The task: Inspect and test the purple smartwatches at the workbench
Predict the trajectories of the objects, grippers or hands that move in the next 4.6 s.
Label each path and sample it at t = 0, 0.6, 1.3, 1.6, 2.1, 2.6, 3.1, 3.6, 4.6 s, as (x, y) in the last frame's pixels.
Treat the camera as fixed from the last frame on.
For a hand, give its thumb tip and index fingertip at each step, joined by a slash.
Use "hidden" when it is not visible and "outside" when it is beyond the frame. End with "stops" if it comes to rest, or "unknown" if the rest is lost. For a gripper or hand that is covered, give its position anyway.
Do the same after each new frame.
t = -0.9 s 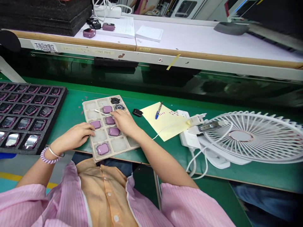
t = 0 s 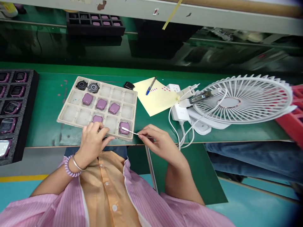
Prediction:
white charging cable: (137, 134) (140, 133) (171, 137) (169, 136) (168, 136) (168, 136) (164, 142) (160, 137) (157, 137)
purple smartwatch: (98, 119) (98, 119) (99, 116) (99, 118) (100, 119) (109, 124) (114, 127) (111, 127) (111, 126)
purple smartwatch: (114, 108) (114, 108) (114, 108) (114, 108) (114, 108) (114, 108) (114, 108) (115, 109) (112, 89)
left hand: (109, 132)/(107, 130) (92, 123)/(94, 116) (99, 112)/(97, 115) (99, 115)/(99, 116) (98, 110)/(99, 118) (110, 127)/(109, 122) (108, 125)/(115, 121) (115, 106)/(110, 104) (117, 80)/(118, 91)
right hand: (140, 133)/(137, 137) (138, 131)/(134, 132) (134, 124)/(129, 126) (133, 124)/(127, 124) (131, 124)/(128, 125) (132, 122)/(128, 124) (124, 125)/(116, 125) (118, 121)/(116, 123) (118, 120)/(115, 122)

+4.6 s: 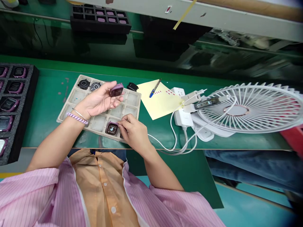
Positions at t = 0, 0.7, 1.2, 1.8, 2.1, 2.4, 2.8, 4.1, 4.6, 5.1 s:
white charging cable: (160, 143) (160, 144) (160, 145) (160, 144) (160, 144) (160, 144) (173, 138) (173, 134) (165, 130) (164, 128)
purple smartwatch: (116, 90) (121, 95) (118, 86) (111, 81) (117, 81) (118, 80) (123, 107) (117, 111) hidden hidden
left hand: (122, 81)/(122, 93) (125, 103)/(126, 88) (118, 83)/(116, 86) (112, 73)/(111, 80) (117, 78)/(116, 82) (116, 81)/(117, 79) (123, 113)/(128, 104) (106, 111)/(105, 102) (93, 97)/(88, 97) (93, 102)/(89, 95)
right hand: (120, 122)/(116, 124) (120, 123)/(117, 125) (119, 122)/(117, 125) (119, 123)/(117, 125) (120, 122)/(117, 125) (120, 123)/(117, 125) (139, 110)/(133, 108) (125, 105)/(121, 106) (110, 108)/(107, 110) (111, 104)/(107, 104)

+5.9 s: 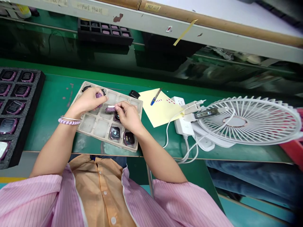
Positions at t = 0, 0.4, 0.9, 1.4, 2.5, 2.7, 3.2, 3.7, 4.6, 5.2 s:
white charging cable: (167, 136) (169, 132) (171, 132) (152, 131) (149, 133) (149, 133) (151, 134) (152, 135) (158, 138) (155, 138)
purple smartwatch: (110, 110) (122, 101) (123, 103) (116, 91) (112, 88) stops
purple smartwatch: (99, 95) (104, 111) (109, 111) (105, 103) stops
dark square smartwatch: (134, 95) (134, 95) (134, 95) (134, 95) (135, 104) (135, 104) (135, 103) (138, 103) (135, 108) (150, 100)
left hand: (108, 98)/(102, 99) (122, 97)/(118, 106) (126, 104)/(121, 110) (119, 92)/(115, 94) (114, 86)/(109, 93) stops
right hand: (115, 107)/(112, 109) (123, 97)/(124, 101) (124, 97)/(123, 101) (141, 93)/(141, 95) (138, 102)/(140, 105) (139, 102)/(139, 104) (140, 102)/(139, 104) (144, 101)/(141, 102) (141, 103)/(146, 105) (148, 97)/(153, 103)

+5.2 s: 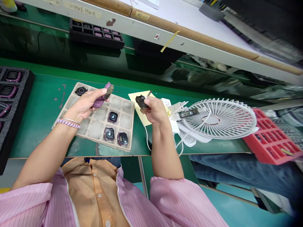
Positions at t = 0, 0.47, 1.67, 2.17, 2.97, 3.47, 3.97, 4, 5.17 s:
white charging cable: (147, 137) (145, 136) (160, 141) (157, 141) stops
dark square smartwatch: (142, 102) (148, 98) (140, 107) stops
right hand: (140, 99)/(144, 105) (154, 94)/(143, 99) (147, 110)/(142, 110) (146, 112)/(144, 113) (151, 113)/(142, 107) (152, 113)/(143, 108) (153, 113)/(143, 109) (153, 113)/(143, 109) (145, 113)/(143, 112)

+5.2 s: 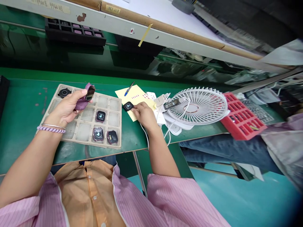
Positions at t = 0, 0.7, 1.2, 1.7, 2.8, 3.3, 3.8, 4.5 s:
white charging cable: (147, 136) (150, 135) (140, 126) (128, 131) (148, 125) (150, 130) (152, 132) (152, 132)
purple smartwatch: (90, 92) (92, 95) (89, 90) (86, 88) (85, 92) (85, 93) (85, 93) (86, 91)
purple smartwatch: (81, 104) (81, 108) (86, 106) (104, 98) (114, 117) stops
left hand: (88, 90)/(86, 94) (91, 94)/(90, 98) (92, 86)/(89, 98) (90, 89)/(84, 94) (84, 88)/(87, 93) (84, 89)/(87, 93) (82, 90)/(89, 93) (81, 85)/(92, 90)
right hand: (132, 109)/(131, 109) (139, 101)/(139, 102) (96, 107)/(91, 109) (106, 94)/(109, 98) (110, 120)/(115, 114) (125, 118)/(116, 114) (129, 120)/(118, 116) (118, 114)/(115, 114)

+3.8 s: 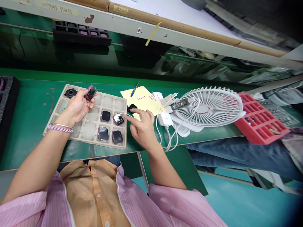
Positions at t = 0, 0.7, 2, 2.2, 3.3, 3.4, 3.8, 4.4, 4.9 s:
white charging cable: (159, 133) (159, 132) (162, 133) (162, 132) (147, 136) stops
pen with blue cap: (134, 90) (134, 90) (134, 90) (134, 90) (134, 90) (134, 90) (134, 90) (139, 80) (162, 100)
left hand: (88, 90)/(95, 92) (88, 85)/(98, 90) (88, 83)/(98, 88) (88, 82)/(98, 88) (90, 84)/(98, 90) (89, 84)/(98, 90) stops
right hand: (134, 120)/(123, 116) (124, 114)/(120, 114) (126, 116)/(124, 119) (126, 115)/(125, 119) (145, 110)/(141, 108) (147, 101)/(142, 98) (138, 113)/(143, 116) (141, 84)/(139, 83) (145, 93)/(148, 96)

